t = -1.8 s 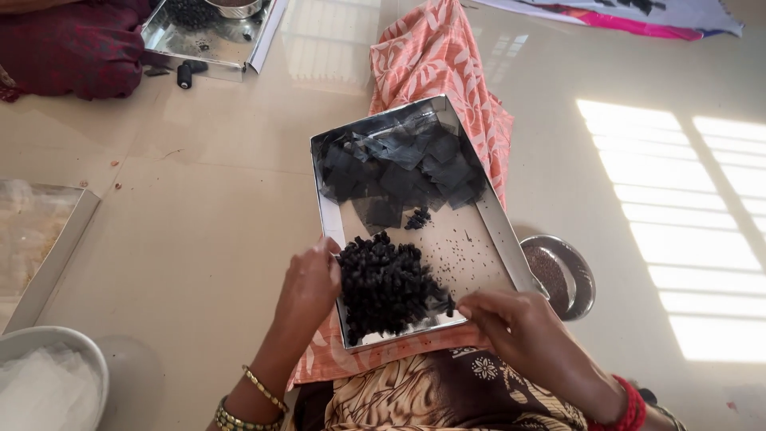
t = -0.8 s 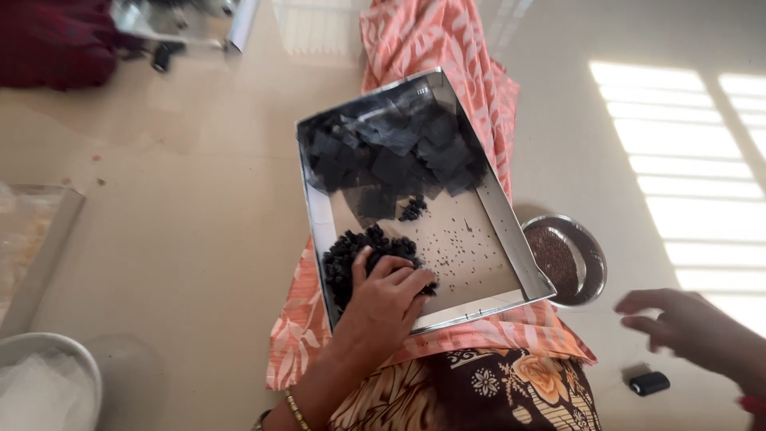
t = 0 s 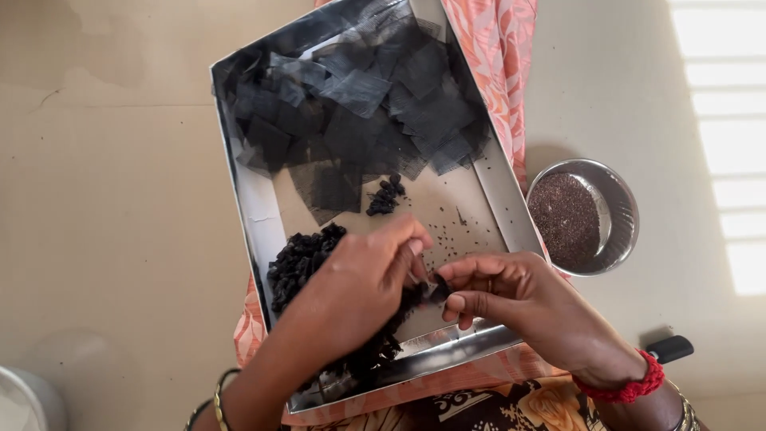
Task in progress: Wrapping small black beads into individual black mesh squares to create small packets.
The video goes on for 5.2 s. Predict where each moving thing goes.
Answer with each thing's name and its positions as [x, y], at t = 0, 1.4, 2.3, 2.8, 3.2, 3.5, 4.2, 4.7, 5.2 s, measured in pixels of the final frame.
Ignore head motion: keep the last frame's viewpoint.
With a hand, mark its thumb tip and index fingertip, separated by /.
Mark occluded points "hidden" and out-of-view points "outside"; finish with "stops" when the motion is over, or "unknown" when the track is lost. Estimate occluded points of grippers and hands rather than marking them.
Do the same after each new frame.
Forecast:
long bunched string of black packets: [329, 293] [330, 277] [332, 294] [335, 285] [335, 285] [335, 285] [335, 285] [335, 285] [333, 308]
small cluster of black packets: [385, 195] [445, 332] [443, 382] [442, 378] [444, 374] [436, 357] [350, 292] [276, 205] [257, 204]
left hand: [424, 242]/[426, 251] [431, 317]/[449, 320] [424, 366]/[439, 365] [422, 361]/[436, 362] [422, 360]/[437, 358] [416, 355]/[431, 351] [338, 295]/[350, 279] [265, 214]/[256, 205] [313, 255]/[302, 262]
right hand: [454, 303]/[430, 281] [474, 310]/[458, 295] [453, 298]/[440, 287] [480, 273]/[467, 260] [488, 298]/[477, 283] [479, 303]/[484, 299] [471, 294]/[468, 283] [464, 291]/[452, 270] [395, 341]/[359, 278]

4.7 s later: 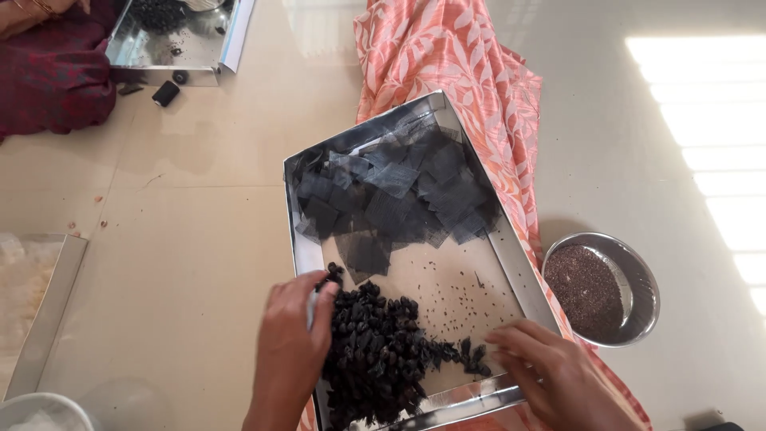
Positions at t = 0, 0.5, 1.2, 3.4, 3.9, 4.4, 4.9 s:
shallow silver-edged cardboard tray: [421, 266] [421, 266] [414, 266] hidden hidden [441, 242] [423, 253]
long bunched string of black packets: [373, 351] [380, 370] stops
metal bowl of white mesh: [42, 417] [42, 417] [42, 417] [42, 417] outside [126, 420] [161, 407]
left hand: [327, 286]/[319, 278] [363, 323]/[352, 329] [367, 344]/[371, 334] [136, 393]/[116, 388] outside [242, 376]/[231, 367] [218, 357]/[192, 353]
right hand: [499, 365]/[487, 344] [434, 412]/[401, 346] [521, 315]/[532, 257] unknown

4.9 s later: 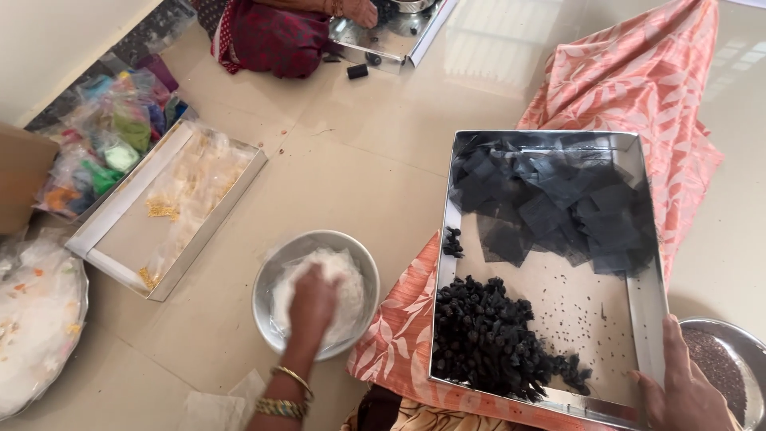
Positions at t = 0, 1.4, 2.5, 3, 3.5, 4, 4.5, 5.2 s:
shallow silver-edged cardboard tray: [548, 269] [548, 262] [564, 275] [565, 269] [582, 265] stops
long bunched string of black packets: [491, 338] [491, 338] [491, 338] [491, 338] [506, 343] [505, 327] [503, 327] [524, 320]
metal bowl of white mesh: [316, 295] [333, 296] stops
left hand: [348, 284]/[326, 273] [466, 304]/[463, 281] [455, 310]/[455, 285] [462, 315]/[452, 283] [604, 405]/[618, 422] [605, 368]/[629, 384] [594, 366]/[620, 388] [565, 371]/[553, 382]
right hand: [640, 374]/[679, 320] [662, 377]/[662, 361] [645, 406]/[651, 408] [635, 404]/[642, 415] [652, 414]/[644, 414] outside outside outside

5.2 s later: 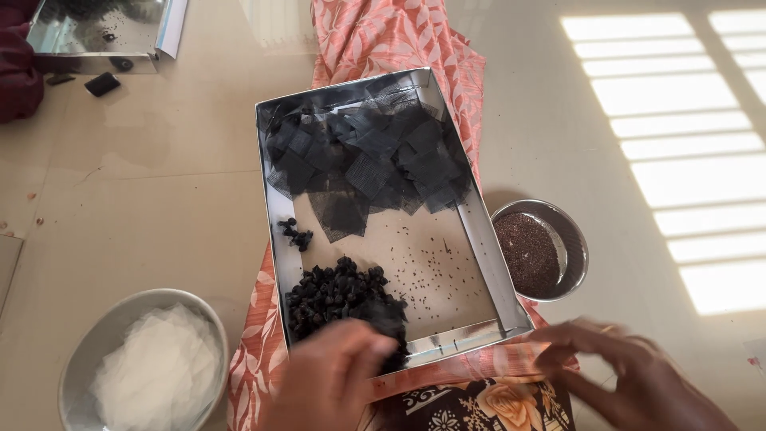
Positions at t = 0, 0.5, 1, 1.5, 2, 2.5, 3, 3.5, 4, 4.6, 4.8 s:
long bunched string of black packets: [343, 305] [349, 323] [351, 316] [390, 314] [389, 309] [392, 306] [401, 276] [396, 289] [394, 291] [232, 299] [153, 361]
left hand: [387, 340]/[385, 353] [314, 331]/[311, 335] [332, 319]/[334, 321] [357, 299]/[352, 297] [360, 278]/[347, 271] [346, 285]/[325, 266] [347, 266]/[357, 246] [341, 284]/[322, 263] [349, 266]/[358, 258] [86, 322]/[160, 282] [15, 370]/[92, 336]
right hand: [540, 383]/[522, 367] [483, 325]/[470, 277] [373, 370]/[355, 269] [410, 363]/[398, 256] [393, 340]/[386, 245] [423, 341]/[423, 237] [414, 344]/[392, 217] [432, 329]/[429, 225] [414, 327]/[389, 230] [221, 355]/[167, 244] [137, 398]/[81, 304]

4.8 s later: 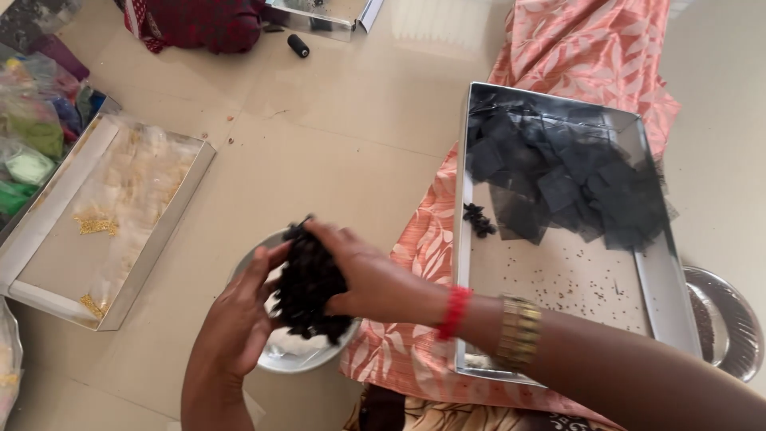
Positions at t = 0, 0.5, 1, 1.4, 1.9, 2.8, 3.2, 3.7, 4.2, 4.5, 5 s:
shallow silver-edged cardboard tray: [569, 239] [569, 239] [569, 239] [575, 239] [561, 237] [555, 235] [550, 235] [564, 228] [556, 231] [557, 235] [562, 230]
left hand: [259, 250]/[296, 245] [250, 281]/[256, 282] [371, 261]/[369, 247] [483, 226]/[486, 199] [464, 228]/[475, 209] [480, 224]/[480, 215] [480, 221]/[480, 215] [481, 222]/[481, 214] [482, 221]/[484, 211] [482, 218]/[484, 209] [477, 228]/[482, 215]
right hand: [330, 306]/[311, 215] [341, 283]/[319, 235] [590, 288]/[566, 255] [699, 279]/[724, 244] [692, 285]/[709, 235] [646, 295]/[643, 286] [647, 285]/[653, 286] outside/[765, 262] [627, 275]/[631, 285] [655, 278]/[666, 285] [694, 223]/[703, 202]

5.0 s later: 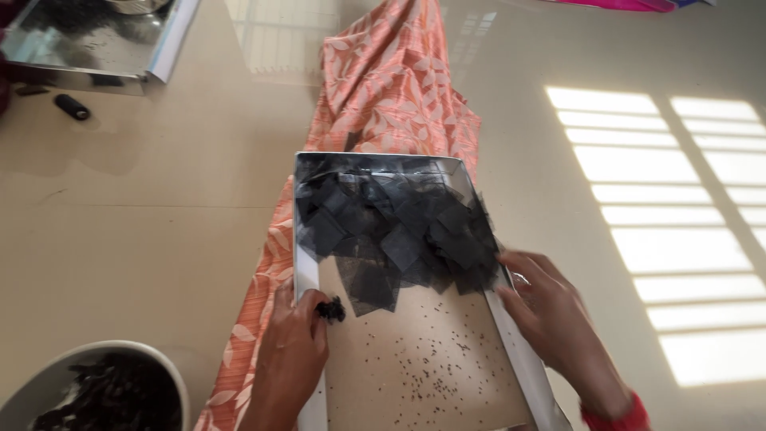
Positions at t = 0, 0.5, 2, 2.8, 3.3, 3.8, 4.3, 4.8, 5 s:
small steel bowl of beads: [544, 308] [544, 308] [544, 308] [544, 308] [544, 308] [544, 308] [535, 313] [622, 268] [539, 294]
pile of black mesh squares: [395, 233] [379, 236] [392, 234] [385, 231] stops
single black mesh square: hidden hidden [437, 294] [463, 292] [460, 309] [499, 311] [474, 318] hidden hidden
left hand: [317, 317]/[322, 298] [318, 319]/[320, 300] [425, 305]/[421, 284] [421, 281]/[430, 297] [459, 290]/[468, 291] [501, 294]/[509, 297] [474, 296]/[484, 301] outside outside
right hand: [508, 279]/[512, 254] [417, 277]/[406, 228] [447, 277]/[451, 245] [489, 320]/[484, 299] [552, 319]/[553, 295] [511, 332]/[506, 319] [569, 328]/[607, 316] [657, 307]/[659, 300] [611, 305]/[607, 287]

